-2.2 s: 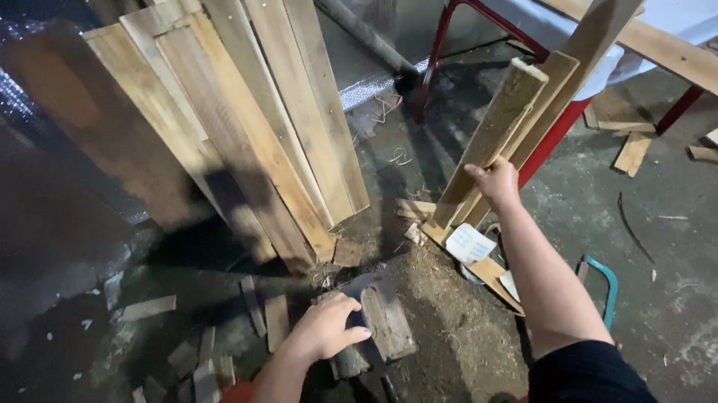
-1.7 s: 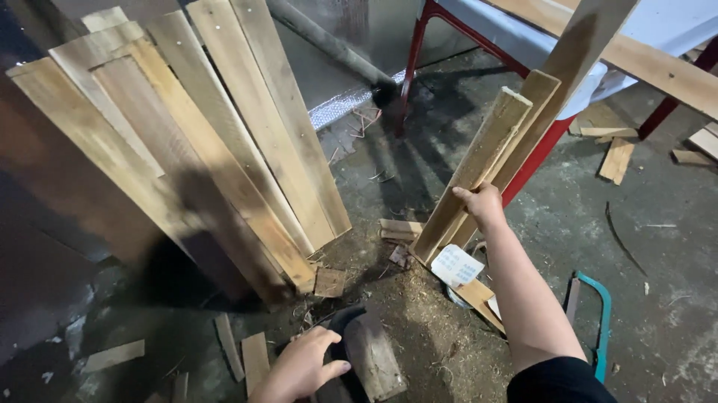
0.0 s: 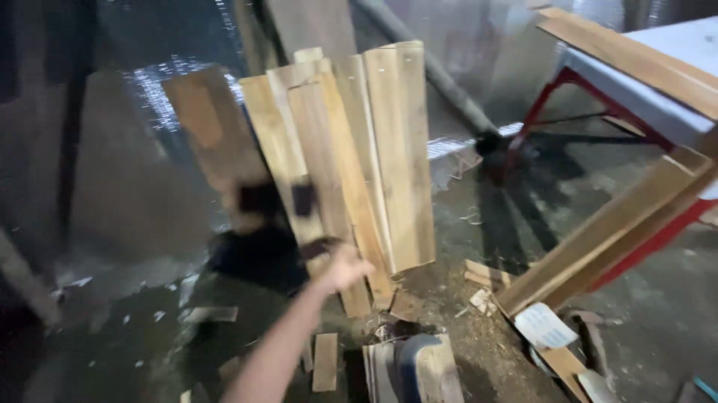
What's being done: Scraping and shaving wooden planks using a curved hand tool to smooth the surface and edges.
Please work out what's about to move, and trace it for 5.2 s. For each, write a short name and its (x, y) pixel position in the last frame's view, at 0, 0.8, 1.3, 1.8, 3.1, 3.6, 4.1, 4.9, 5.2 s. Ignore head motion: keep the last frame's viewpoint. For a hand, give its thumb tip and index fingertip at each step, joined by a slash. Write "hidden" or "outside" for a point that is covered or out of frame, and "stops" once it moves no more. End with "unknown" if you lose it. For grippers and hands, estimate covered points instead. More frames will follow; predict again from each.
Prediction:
curved billhook with wooden handle: (411, 375) (411, 375) (411, 375) outside outside outside outside outside outside
wide brown wooden plank: (328, 196) (213, 220) (106, 338) outside outside outside outside (136, 391) (141, 390)
left hand: (374, 267)/(360, 254) (248, 238)/(207, 231) (161, 318)/(141, 302) outside/(134, 365) (180, 367)/(160, 358) (178, 367)/(155, 360) (169, 365)/(148, 359) (148, 352)/(134, 348) (147, 348)/(134, 345)

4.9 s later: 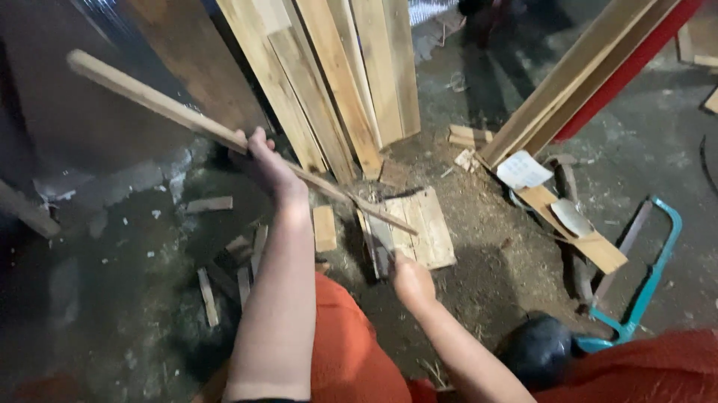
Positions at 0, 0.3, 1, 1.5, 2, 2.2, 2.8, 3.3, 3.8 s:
curved billhook with wooden handle: (389, 251) (402, 257) (404, 263) (410, 265) (420, 263) (401, 257) (430, 259) (454, 266) (471, 247)
wide brown wooden plank: (249, 147) (250, 152) (249, 146) (253, 144) (234, 138) (239, 136) (197, 151) (224, 162) (229, 155)
left hand: (254, 126)/(238, 131) (251, 127)/(237, 131) (250, 123)/(244, 126) (264, 128)/(261, 129) (236, 110)/(233, 116) (237, 115)/(231, 121) (176, 124)/(186, 129) (146, 155)/(162, 114) (131, 160)/(172, 93)
right hand: (400, 265)/(400, 261) (408, 268)/(409, 264) (413, 275)/(415, 272) (419, 277)/(417, 277) (425, 274)/(427, 274) (414, 276)/(414, 269) (434, 271)/(435, 277) (442, 225)/(449, 227) (476, 217)/(476, 215)

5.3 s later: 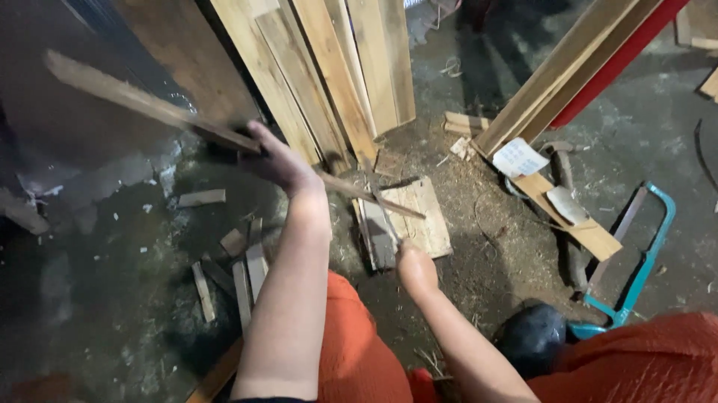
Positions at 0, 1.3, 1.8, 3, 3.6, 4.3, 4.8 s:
curved billhook with wooden handle: (398, 242) (408, 250) (400, 245) (421, 251) (423, 286) stops
wide brown wooden plank: (252, 147) (248, 142) (246, 136) (228, 135) (266, 125) (285, 116) (284, 107)
left hand: (254, 121)/(242, 147) (252, 116)/(239, 140) (246, 111)/(246, 129) (222, 106)/(221, 126) (278, 108)/(269, 104) (290, 107)/(290, 93) (303, 108)/(292, 95)
right hand: (403, 252)/(405, 251) (412, 262)/(415, 260) (410, 256)/(410, 255) (423, 264)/(431, 253) (479, 236)/(479, 235) (472, 245)/(469, 235) (473, 338)/(439, 322)

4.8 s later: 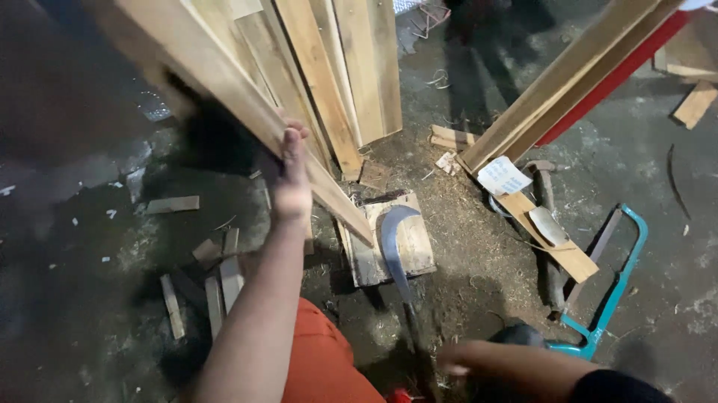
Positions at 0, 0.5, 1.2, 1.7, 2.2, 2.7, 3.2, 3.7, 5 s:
curved billhook with wooden handle: (408, 302) (413, 305) (405, 254) (373, 242) (372, 246) (382, 243) (388, 246) (393, 245) (396, 238)
wide brown wooden plank: (269, 129) (267, 138) (251, 147) (269, 149) (257, 171) (268, 183) (268, 185) (274, 188) (269, 175)
left hand: (290, 132)/(279, 114) (284, 127)/(278, 123) (282, 129)/(237, 155) (308, 160)/(292, 160) (313, 170)/(282, 166) (312, 207)/(304, 168) (322, 204)/(302, 165) (334, 204)/(315, 166) (334, 199)/(325, 158)
right hand: (458, 359)/(425, 340) (422, 329)/(428, 318) (400, 251)/(398, 244) (370, 244)/(376, 245) (372, 254)/(379, 249) (377, 248)/(383, 254) (385, 253)/(390, 254) (388, 249)/(393, 251) (394, 245)/(398, 247)

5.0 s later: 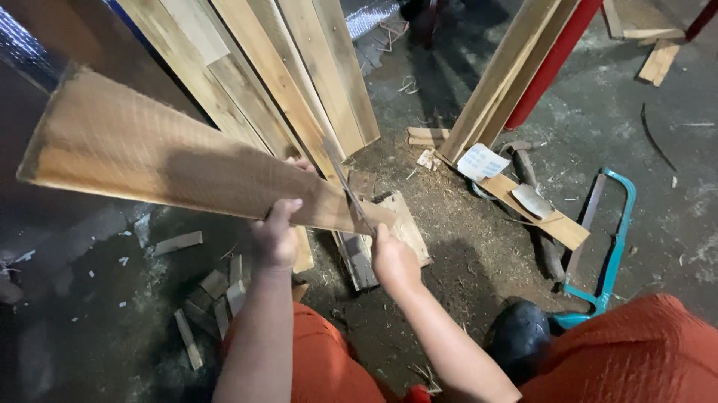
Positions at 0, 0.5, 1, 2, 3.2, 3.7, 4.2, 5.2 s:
curved billhook with wooden handle: (372, 229) (375, 233) (380, 227) (382, 227) (399, 247) (403, 238) (381, 248) (416, 240)
wide brown wooden plank: (236, 182) (247, 190) (250, 187) (251, 188) (418, 146) (437, 117) (347, 219) (192, 223)
left hand: (298, 196)/(286, 161) (318, 204)/(305, 172) (331, 203)/(306, 176) (322, 214)/(319, 180) unknown
right hand: (377, 239)/(382, 241) (379, 243)/(386, 231) (385, 240)/(389, 239) (385, 243)/(390, 237) (379, 225)/(386, 234) (393, 202)/(401, 202) (374, 188)/(366, 201) (413, 209)/(409, 214)

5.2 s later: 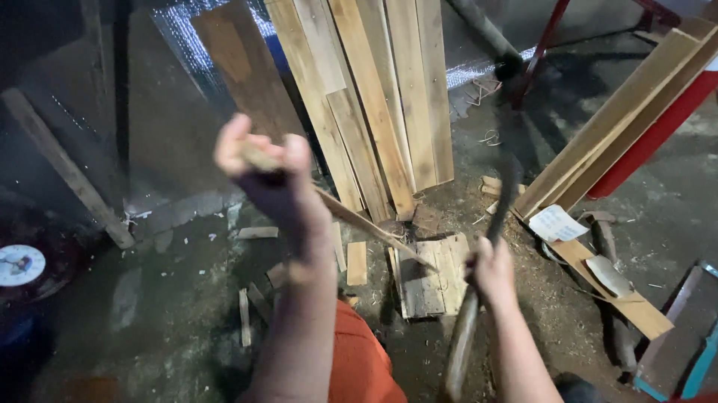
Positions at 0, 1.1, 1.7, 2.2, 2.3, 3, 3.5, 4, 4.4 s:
curved billhook with wooden handle: (480, 274) (405, 287) (408, 294) (410, 291) (406, 286) (418, 295) (423, 282) (423, 291) (401, 292)
wide brown wooden plank: (325, 201) (319, 215) (328, 212) (328, 222) (325, 218) (324, 229) (321, 221) (319, 223) (314, 225)
left hand: (286, 151)/(235, 122) (246, 168)/(236, 148) (258, 179)/(245, 155) (260, 179)/(244, 157) (254, 181)/(235, 156) (248, 200)/(235, 167) (242, 204)/(231, 164) (240, 198)/(227, 164) (225, 196)/(218, 161)
right hand: (481, 243)/(476, 248) (404, 297)/(415, 294) (401, 297)/(411, 297) (407, 295)/(419, 297) (403, 301)/(416, 301) (413, 300)/(426, 298) (418, 298)/(426, 299) (412, 296)/(421, 298) (405, 296)/(418, 298)

